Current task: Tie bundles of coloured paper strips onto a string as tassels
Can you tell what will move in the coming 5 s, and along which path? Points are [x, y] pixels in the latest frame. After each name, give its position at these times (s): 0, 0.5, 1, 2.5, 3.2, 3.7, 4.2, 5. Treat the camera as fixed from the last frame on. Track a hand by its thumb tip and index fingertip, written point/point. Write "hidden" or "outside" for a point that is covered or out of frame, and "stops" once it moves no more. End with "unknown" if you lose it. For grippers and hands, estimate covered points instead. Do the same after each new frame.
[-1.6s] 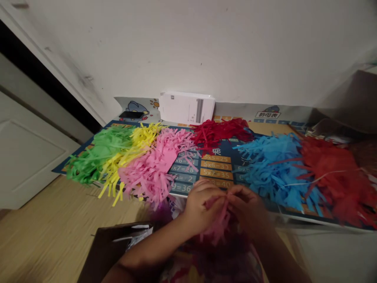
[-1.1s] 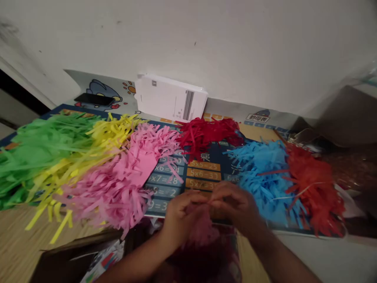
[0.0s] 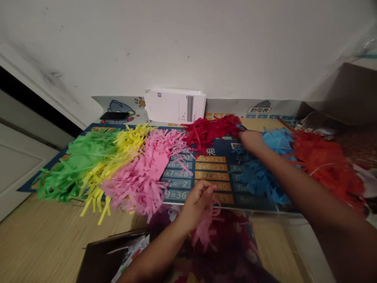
pink paper tassel: [205, 222] [207, 213] [212, 211] [214, 210] [214, 204] [218, 210] [220, 215] [213, 222]
white string: [317, 168] [317, 168] [317, 168] [317, 168] [317, 168] [313, 170] [324, 162] [261, 171]
left hand: [213, 186]/[212, 191] [216, 186]/[216, 189] [222, 193]/[224, 194] [225, 198]/[230, 199] [221, 187]/[220, 190] [227, 192]/[227, 197] [234, 192]/[230, 194] [228, 197]/[224, 198]
right hand: [242, 138]/[241, 140] [221, 189]/[223, 184] [226, 191]/[230, 190] [232, 198]/[226, 196] [337, 158]/[330, 162] [332, 159]/[333, 165] [306, 168]/[299, 169] [263, 176]/[255, 180]

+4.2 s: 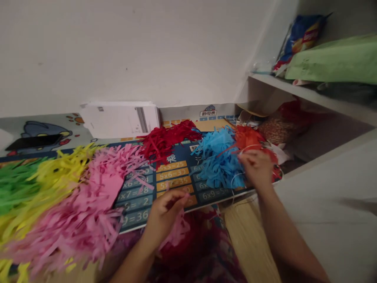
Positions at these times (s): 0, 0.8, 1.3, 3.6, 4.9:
pink paper tassel: [177, 226] [177, 235] [173, 231] hidden hidden
white string: [244, 151] [206, 169] [185, 200] hidden hidden
left hand: [187, 197]/[186, 200] [184, 203]/[184, 205] [170, 201]/[169, 199] [44, 198]/[48, 196] [54, 203]/[62, 202]
right hand: [239, 157]/[237, 159] [205, 175]/[203, 180] [185, 203]/[183, 205] [110, 194]/[107, 194] [86, 204]/[84, 197]

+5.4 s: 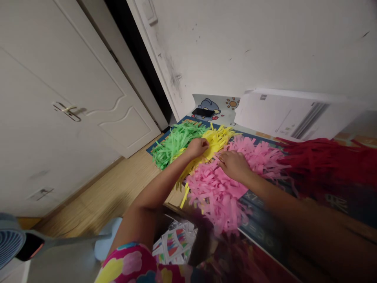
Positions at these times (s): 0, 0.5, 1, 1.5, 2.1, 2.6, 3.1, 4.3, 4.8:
yellow paper tassel: [209, 145] [205, 146] [200, 142] [203, 146] [197, 132] [246, 152] [353, 233] [340, 236] [335, 236]
left hand: [207, 148]/[208, 147] [204, 136]/[205, 136] [196, 130]/[196, 128] [203, 146]/[200, 143] [186, 94]/[188, 102] [270, 131]/[265, 136] [344, 257]/[357, 257] [313, 218]/[306, 217] [310, 215]/[299, 214]
right hand: [219, 160]/[219, 158] [219, 158]/[219, 154] [208, 159]/[203, 151] [206, 163]/[202, 153] [206, 162]/[205, 160] [235, 173]/[234, 148] unknown

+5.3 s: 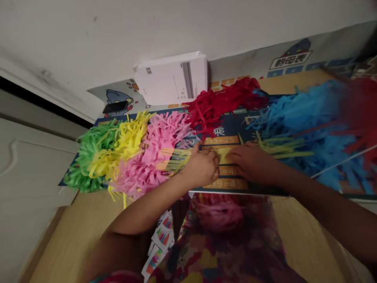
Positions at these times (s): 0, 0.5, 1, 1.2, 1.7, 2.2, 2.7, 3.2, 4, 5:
yellow paper tassel: [224, 156] [221, 153] [220, 153] [219, 153] [219, 151] [219, 152] [220, 153] [219, 151] [218, 152] [234, 207]
left hand: [218, 167]/[215, 163] [207, 157]/[207, 159] [205, 153]/[201, 158] [206, 153]/[206, 150] [214, 155]/[212, 152] [205, 153]/[205, 155] [205, 152]/[202, 155] [215, 156]/[212, 154] [205, 150]/[205, 151] [225, 200]/[233, 191]
right hand: [238, 165]/[228, 161] [233, 153]/[232, 156] [233, 149]/[237, 154] [233, 149]/[233, 149] [226, 152]/[226, 152] [234, 149]/[234, 151] [233, 149]/[236, 152] [226, 150]/[228, 153] [231, 148]/[233, 150] [230, 197]/[233, 195]

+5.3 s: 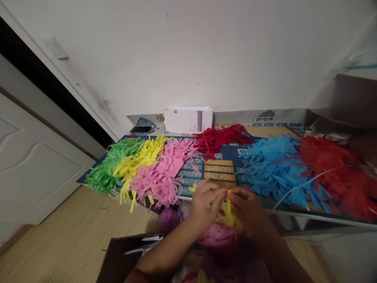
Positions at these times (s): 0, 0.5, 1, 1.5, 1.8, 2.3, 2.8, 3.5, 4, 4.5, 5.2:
yellow paper tassel: [229, 211] [220, 208] [205, 195] [205, 197] [207, 201] [210, 204] [214, 201] [215, 192] [216, 192] [217, 193] [220, 195]
left hand: [224, 192]/[228, 192] [226, 194]/[228, 195] [209, 172]/[208, 182] [212, 173]/[212, 182] [215, 174]/[216, 181] [219, 179]/[221, 182] [218, 182]/[220, 184] [222, 186]/[224, 189] [222, 189]/[221, 190] [226, 190]/[225, 188] [225, 185]/[227, 187]
right hand: [226, 196]/[228, 197] [226, 194]/[230, 196] [248, 147]/[249, 146] [247, 147]/[247, 148] [248, 144]/[246, 143] [239, 161]/[236, 163] [224, 181]/[228, 180] [227, 186]/[229, 185] [228, 187]/[229, 186] [227, 188]/[226, 189] [230, 187]/[228, 186]

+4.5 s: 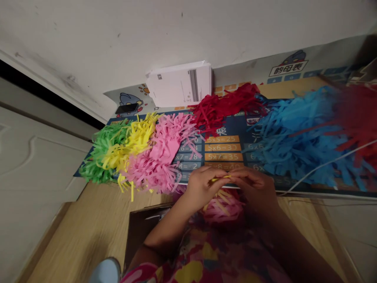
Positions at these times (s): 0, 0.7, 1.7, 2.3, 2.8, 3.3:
yellow paper tassel: [218, 183] [222, 186] [222, 192] [229, 214] [222, 212] [218, 203]
white string: [330, 163] [330, 163] hidden [262, 179] [280, 182] [229, 180]
left hand: [229, 180]/[229, 177] [228, 174]/[231, 176] [232, 175]/[227, 178] [251, 193]/[243, 198] [237, 190]/[234, 194] [222, 179]/[216, 176]

